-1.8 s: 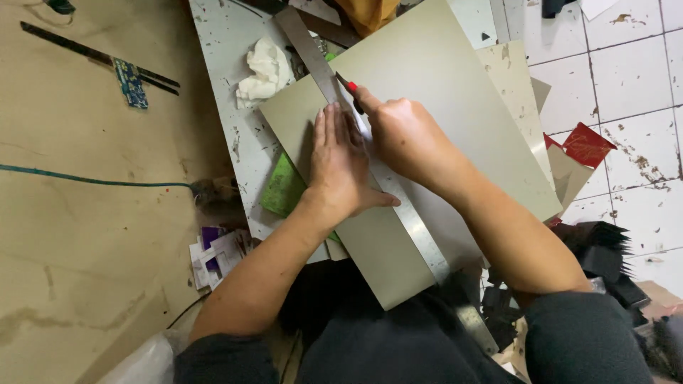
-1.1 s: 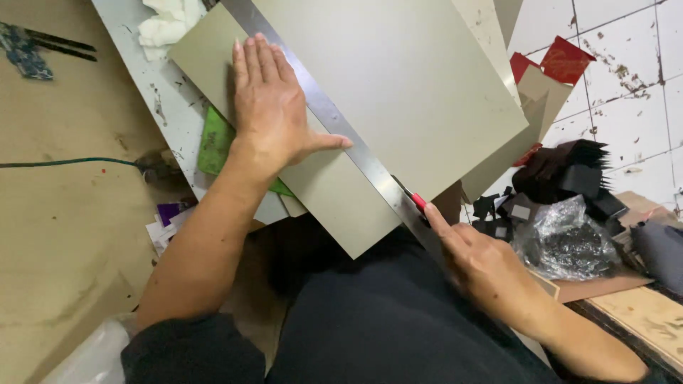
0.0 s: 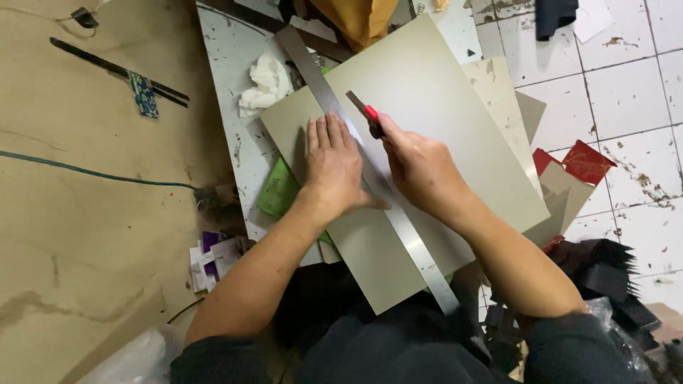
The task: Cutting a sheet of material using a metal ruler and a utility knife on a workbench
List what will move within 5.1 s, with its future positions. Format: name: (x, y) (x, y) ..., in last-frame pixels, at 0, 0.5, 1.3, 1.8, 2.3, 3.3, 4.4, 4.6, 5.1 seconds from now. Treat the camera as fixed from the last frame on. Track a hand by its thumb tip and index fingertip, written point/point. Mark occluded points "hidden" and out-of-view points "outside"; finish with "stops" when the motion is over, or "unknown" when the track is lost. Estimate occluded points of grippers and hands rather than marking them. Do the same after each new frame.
red utility knife: (371, 115) (341, 87) (423, 224) (464, 305) (468, 226) (345, 100) (464, 303) (469, 305) (370, 120)
right hand: (386, 142)/(374, 114) (355, 121)/(344, 88) (455, 272)/(429, 227) (495, 376)/(476, 314) (488, 276)/(483, 229) (365, 132)/(347, 103) (492, 364)/(476, 310) (515, 364)/(484, 310) (385, 147)/(372, 116)

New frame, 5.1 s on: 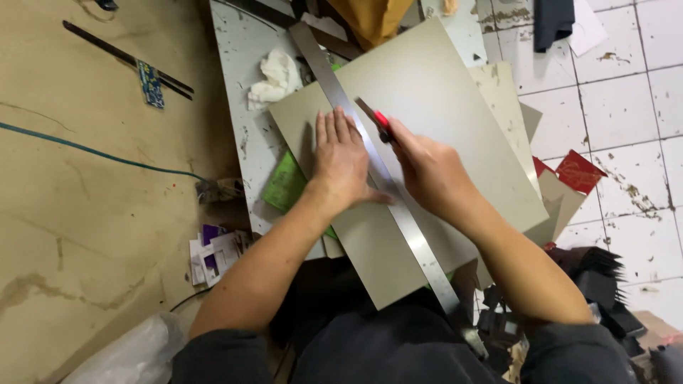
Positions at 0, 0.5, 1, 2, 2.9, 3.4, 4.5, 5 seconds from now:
red utility knife: (382, 122) (350, 84) (380, 138) (480, 302) (356, 79) (360, 80) (360, 103) (435, 237)
right hand: (396, 149)/(385, 117) (364, 112)/(354, 86) (399, 166)/(381, 144) (521, 366)/(489, 303) (368, 107)/(359, 80) (375, 110)/(365, 80) (387, 129)/(362, 105) (468, 292)/(439, 234)

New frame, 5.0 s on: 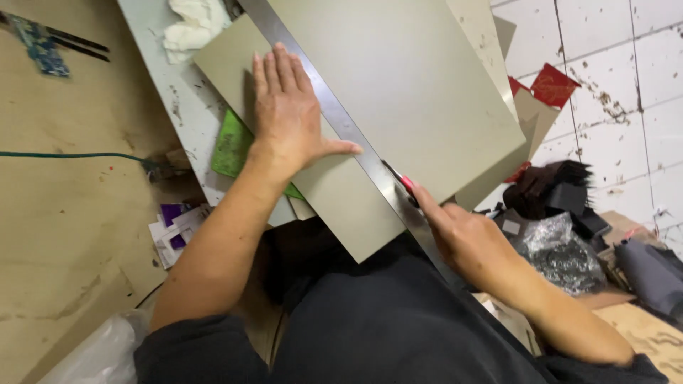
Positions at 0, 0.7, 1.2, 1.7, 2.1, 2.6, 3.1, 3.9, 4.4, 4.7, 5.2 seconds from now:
red utility knife: (407, 185) (452, 245) (365, 80) (286, 11) (275, 8) (335, 83) (439, 230) (320, 35) (275, 4) (276, 9) (379, 142)
right hand: (446, 236)/(411, 180) (486, 296)/(464, 247) (388, 117)/(374, 79) (310, 47)/(288, 9) (304, 46)/(279, 9) (375, 119)/(337, 84) (467, 281)/(449, 229) (344, 70)/(316, 25) (304, 39)/(282, 9) (326, 42)/(281, 7) (410, 186)/(383, 139)

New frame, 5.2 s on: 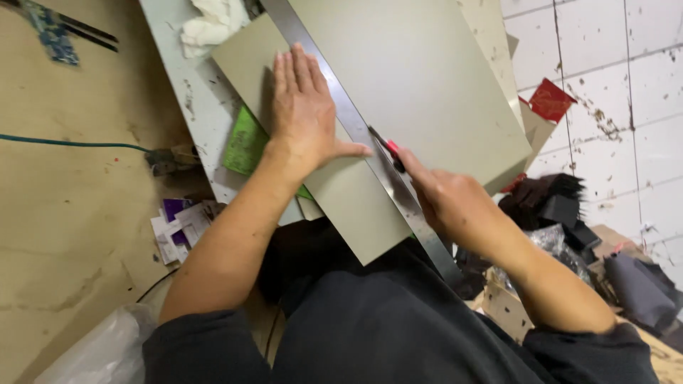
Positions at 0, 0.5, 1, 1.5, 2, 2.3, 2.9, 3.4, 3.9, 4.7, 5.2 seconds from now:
red utility knife: (394, 150) (448, 244) (465, 185) (302, 8) (308, 23) (379, 127) (456, 252) (351, 50) (294, 2) (384, 136) (445, 230)
right hand: (421, 195)/(398, 148) (475, 291)/(461, 245) (485, 233)/(481, 188) (326, 42)/(306, 9) (349, 52)/(310, 20) (403, 163)/(379, 122) (486, 301)/(468, 252) (373, 87)/(347, 42) (321, 37)/(301, 6) (412, 175)/(386, 130) (487, 282)/(455, 228)

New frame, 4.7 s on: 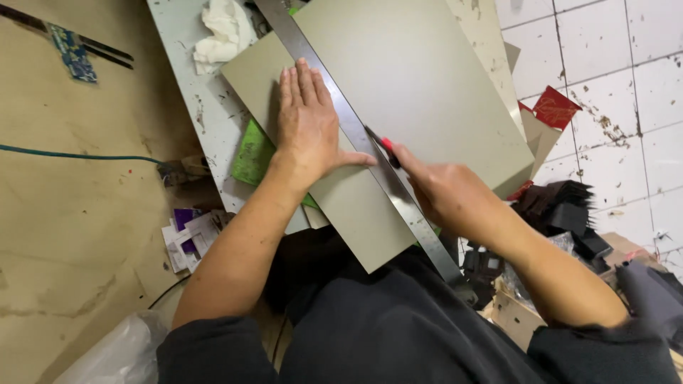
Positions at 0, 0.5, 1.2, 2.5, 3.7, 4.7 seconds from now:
red utility knife: (388, 147) (452, 239) (523, 102) outside (532, 326) (537, 288)
long metal ruler: (367, 147) (367, 147) (367, 147) (367, 147) (367, 147) (425, 162)
large grey board sheet: (418, 98) (418, 98) (413, 93) (616, 196) (476, 304) (476, 304)
narrow grey board strip: (324, 176) (324, 176) (324, 176) (324, 176) (324, 176) (334, 157)
left hand: (379, 165)/(315, 69) (379, 163)/(314, 65) (379, 172)/(316, 73) (385, 163)/(341, 82) (393, 190)/(390, 152) (344, 231)/(342, 235)
right hand: (417, 185)/(391, 142) (494, 291)/(460, 237) (505, 123)/(521, 130) outside (523, 337)/(528, 330) (491, 288)/(505, 261)

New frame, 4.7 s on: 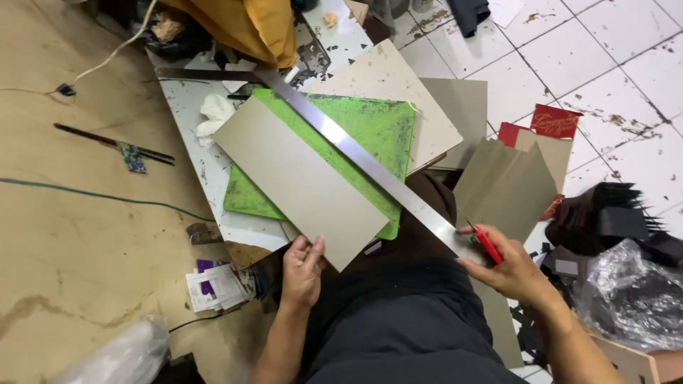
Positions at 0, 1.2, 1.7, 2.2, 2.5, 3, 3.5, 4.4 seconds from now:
red utility knife: (487, 244) outside outside (542, 298) (484, 210) (342, 152) (361, 157) (361, 157)
long metal ruler: (371, 166) (443, 207) (464, 226) (423, 194) (393, 176) (374, 174) (358, 160) (358, 160)
narrow grey board strip: (301, 181) (561, 355) outside stops
left hand: (319, 241)/(318, 245) (523, 332)/(537, 312) (515, 336)/(532, 314) (397, 228)/(397, 210) (374, 200)/(373, 180) (336, 161)/(316, 132) (340, 163)/(311, 127) (354, 166)/(323, 126)
right hand: (457, 263)/(459, 232) outside outside (539, 301)/(538, 304) (483, 224)/(491, 201) (343, 158)/(347, 140) (324, 18)/outside (502, 245)/(492, 264)

